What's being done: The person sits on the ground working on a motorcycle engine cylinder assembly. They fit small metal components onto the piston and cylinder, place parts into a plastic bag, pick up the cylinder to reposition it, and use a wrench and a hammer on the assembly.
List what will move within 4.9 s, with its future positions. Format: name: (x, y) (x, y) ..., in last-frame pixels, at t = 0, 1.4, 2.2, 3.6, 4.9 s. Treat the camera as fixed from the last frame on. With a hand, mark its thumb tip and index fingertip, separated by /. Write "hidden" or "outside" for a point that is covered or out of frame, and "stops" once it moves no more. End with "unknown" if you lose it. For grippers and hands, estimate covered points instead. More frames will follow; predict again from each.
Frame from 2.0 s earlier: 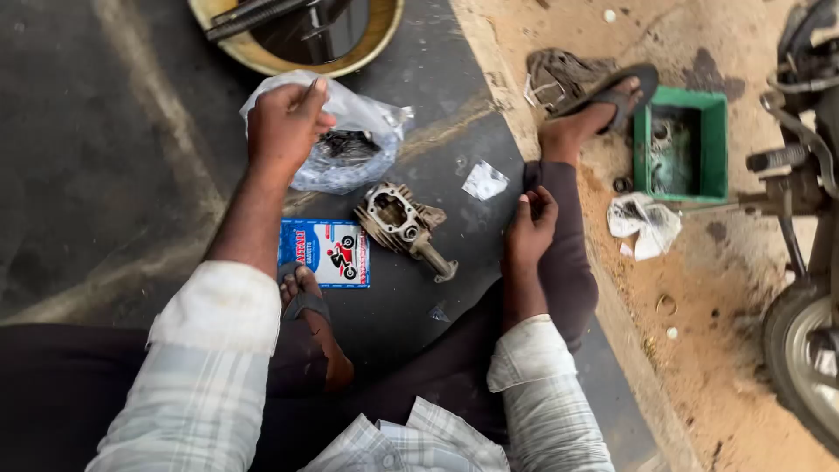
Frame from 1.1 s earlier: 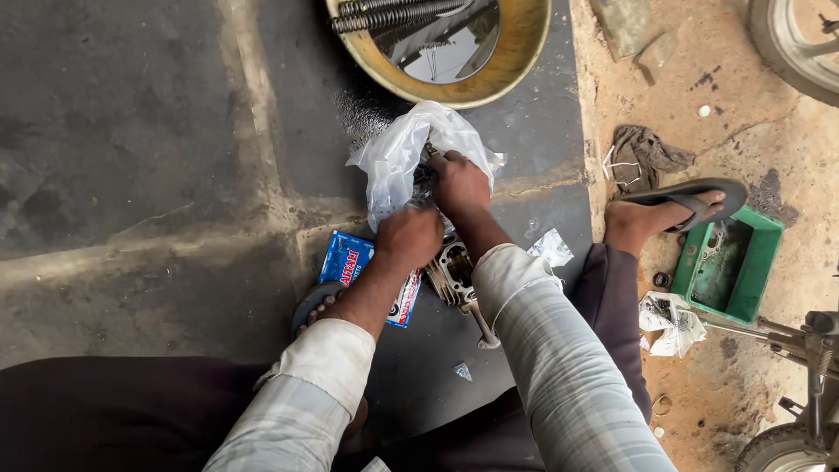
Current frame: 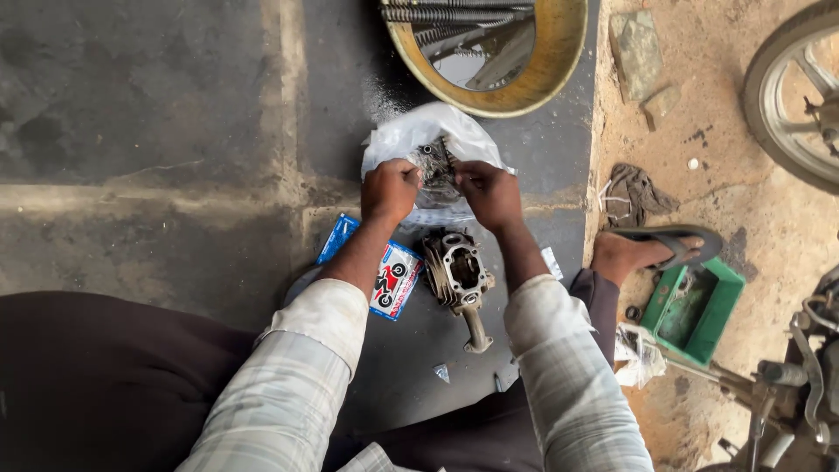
left hand: (420, 168)/(418, 175) (505, 237)/(502, 234) (496, 258)/(495, 248) (491, 252)/(497, 245) (511, 242)/(505, 237)
right hand: (458, 175)/(458, 166) (498, 259)/(505, 255) (492, 258)/(494, 249) (522, 252)/(527, 246) (498, 246)/(496, 253)

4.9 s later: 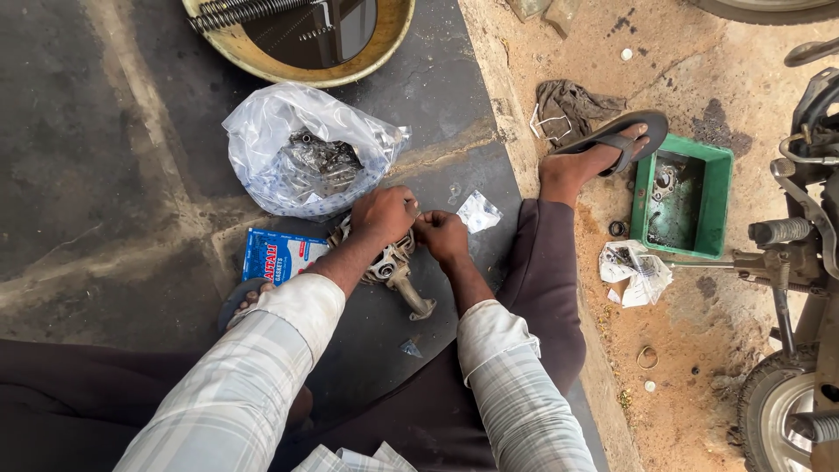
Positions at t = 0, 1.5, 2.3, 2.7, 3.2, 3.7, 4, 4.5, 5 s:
left hand: (414, 208)/(410, 206) (312, 178)/(311, 173) (313, 165)/(321, 164) (306, 160)/(318, 159) (313, 163)/(323, 165) stops
right hand: (413, 218)/(416, 225) (344, 172)/(351, 170) (344, 177)/(349, 176) (317, 179)/(309, 173) (355, 175)/(363, 178) (358, 173)/(361, 177) (353, 174)/(359, 178) (353, 175)/(355, 178) (355, 170)/(364, 175)

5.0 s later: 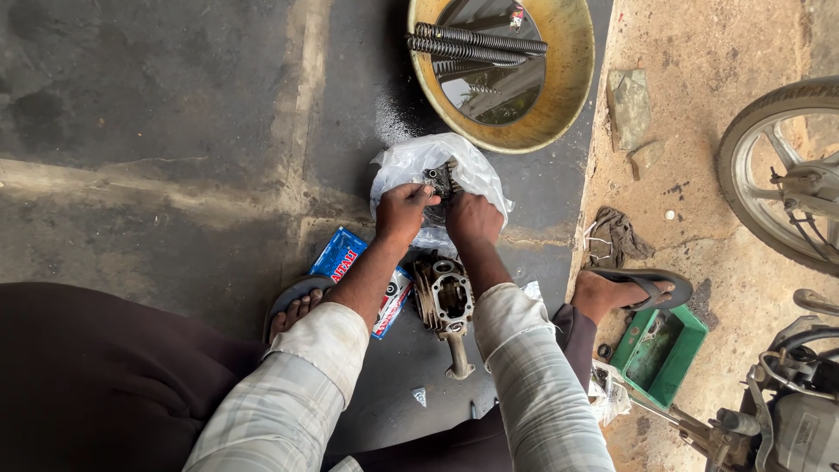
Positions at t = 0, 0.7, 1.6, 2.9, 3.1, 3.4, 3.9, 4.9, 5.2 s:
small metal valve retainer ring: hidden (445, 221) hidden (463, 263) (453, 255) (453, 257) (463, 268) (465, 263) (458, 246)
left hand: (430, 189)/(432, 192) (452, 196)/(458, 194) (545, 263)/(551, 261) (463, 261)/(469, 252) (450, 256)/(455, 245) (447, 256)/(452, 243) (461, 272)/(469, 260) (458, 263)/(457, 257) (459, 246)/(459, 243)
right hand: (456, 205)/(459, 212) (442, 253)/(442, 250) (491, 339)/(493, 327) (495, 288)/(489, 277) (485, 283)/(480, 273) (472, 278)/(467, 268) (470, 274)/(471, 269) (471, 275)/(470, 265) (475, 285)/(478, 273)

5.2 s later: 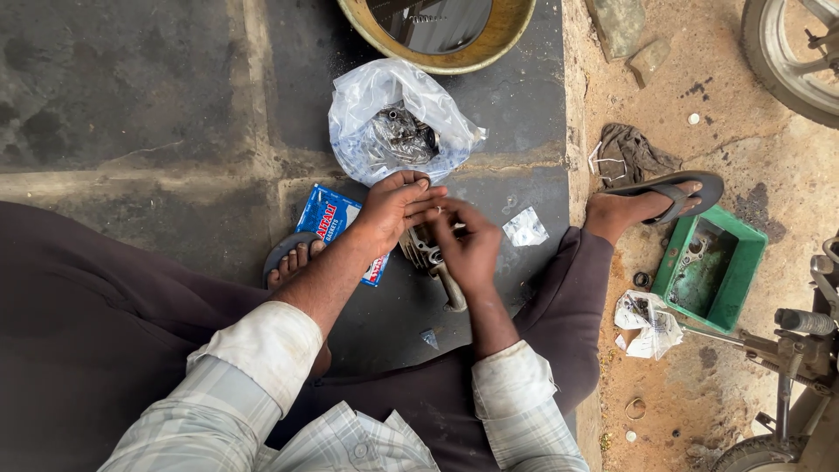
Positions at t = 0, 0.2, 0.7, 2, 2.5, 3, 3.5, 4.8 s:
small metal valve retainer ring: (425, 182) (426, 184) (430, 185) (443, 201) (443, 204) (442, 201) (443, 201) hidden
left hand: (423, 181)/(426, 181) (425, 183)/(428, 182) (434, 187)/(433, 184) (442, 207)/(449, 196) stops
right hand: (440, 211)/(440, 200) (422, 223)/(420, 209) (423, 222)/(427, 216) (452, 206)/(458, 202) (455, 209)/(456, 200) (450, 209)/(455, 200) (448, 212)/(453, 202) (460, 208)/(452, 198)

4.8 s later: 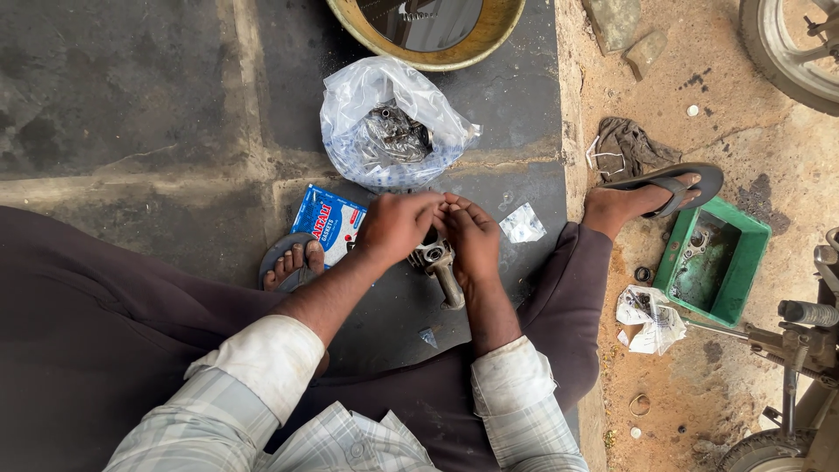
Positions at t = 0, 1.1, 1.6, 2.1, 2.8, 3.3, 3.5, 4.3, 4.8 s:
small metal valve retainer ring: hidden (433, 206) (424, 192) (426, 190) (428, 195) (435, 201) stops
left hand: (432, 207)/(442, 193) (430, 204)/(435, 197) (416, 191)/(425, 186) (419, 188)/(428, 188) (425, 193)/(431, 189) (434, 201)/(437, 192) (438, 206)/(441, 196) (438, 209)/(441, 205) (437, 207)/(438, 206)
right hand: (456, 206)/(448, 197) (442, 209)/(446, 204) (431, 216)/(432, 206) (418, 222)/(416, 208) (457, 206)/(454, 194) (444, 210)/(446, 201) (445, 207)/(451, 202) (451, 210)/(448, 202) (452, 210)/(449, 200)

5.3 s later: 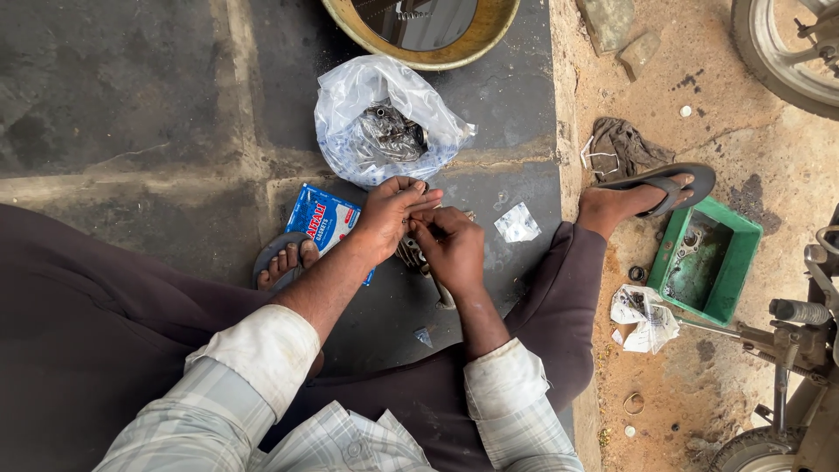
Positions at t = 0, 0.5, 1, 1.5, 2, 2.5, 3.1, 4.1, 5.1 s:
small metal valve retainer ring: (423, 186) (429, 192) (428, 181) (427, 190) (434, 200) (440, 203) (444, 204) (440, 214) (403, 192)
left hand: (419, 183)/(422, 188) (428, 188)/(432, 193) (424, 178)/(428, 182) (422, 188)/(425, 187) (432, 202)/(439, 192) (434, 205)/(442, 193) (440, 209)/(444, 197) (440, 215)/(442, 213) (408, 191)/(411, 188)
right hand: (417, 225)/(416, 212) (410, 225)/(417, 214) (419, 221)/(419, 212) (448, 210)/(441, 199) (448, 211)/(445, 200) (450, 208)/(453, 203) (451, 208)/(455, 206) (449, 223)/(450, 213) (422, 259)/(429, 255)

